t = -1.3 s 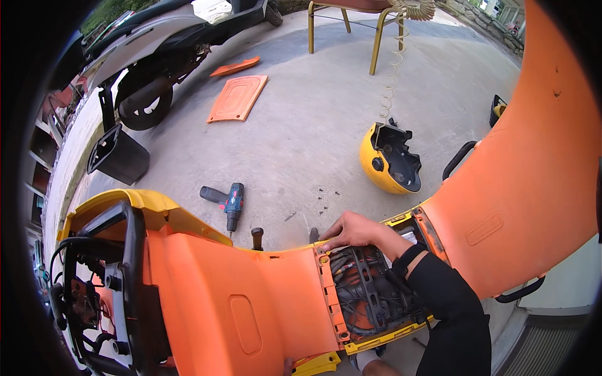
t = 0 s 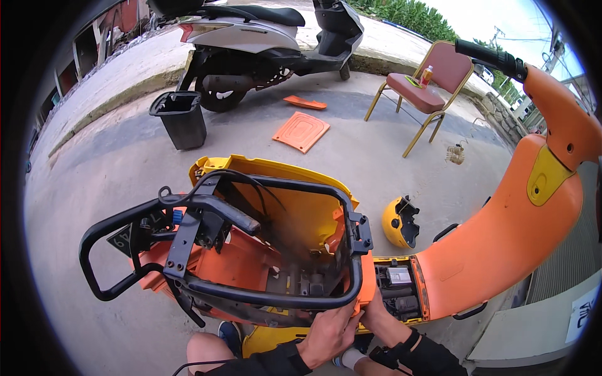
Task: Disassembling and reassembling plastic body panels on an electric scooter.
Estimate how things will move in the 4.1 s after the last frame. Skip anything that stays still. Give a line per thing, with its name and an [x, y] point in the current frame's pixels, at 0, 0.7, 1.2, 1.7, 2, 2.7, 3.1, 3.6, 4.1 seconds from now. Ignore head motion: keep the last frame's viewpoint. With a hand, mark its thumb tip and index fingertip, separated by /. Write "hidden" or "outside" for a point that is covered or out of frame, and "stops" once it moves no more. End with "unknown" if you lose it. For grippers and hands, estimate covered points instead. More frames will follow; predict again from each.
large orange molded center cover panel: [365, 273] [348, 281] [352, 281] [350, 283] [350, 288] [342, 280] [368, 284] [349, 277] [347, 275]
left hand: [358, 317]/[357, 293] [313, 292]/[321, 281] [321, 215]/[317, 222] [317, 213]/[315, 230] [326, 226]/[327, 236] [332, 319]/[326, 312] [347, 319]/[337, 303] [332, 315]/[323, 315] [324, 314]/[318, 311]
right hand: [368, 269]/[347, 270] [397, 284]/[387, 260] [371, 273]/[369, 251] [375, 264]/[360, 260] [374, 264]/[362, 261] [352, 326]/[364, 306] [331, 321]/[350, 309] [316, 312]/[338, 291] [318, 311]/[339, 289]

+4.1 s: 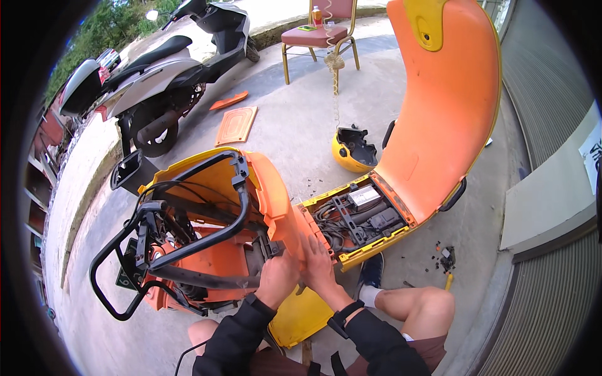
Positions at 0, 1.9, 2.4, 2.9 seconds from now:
large orange molded center cover panel: [285, 213] [282, 227] [291, 219] [291, 219]
left hand: [296, 261]/[292, 260] [295, 265]/[289, 253] [275, 366]/[276, 357] outside
right hand: [301, 262]/[303, 232] [349, 255]/[355, 257] [338, 279]/[335, 279] [272, 338]/[278, 341]

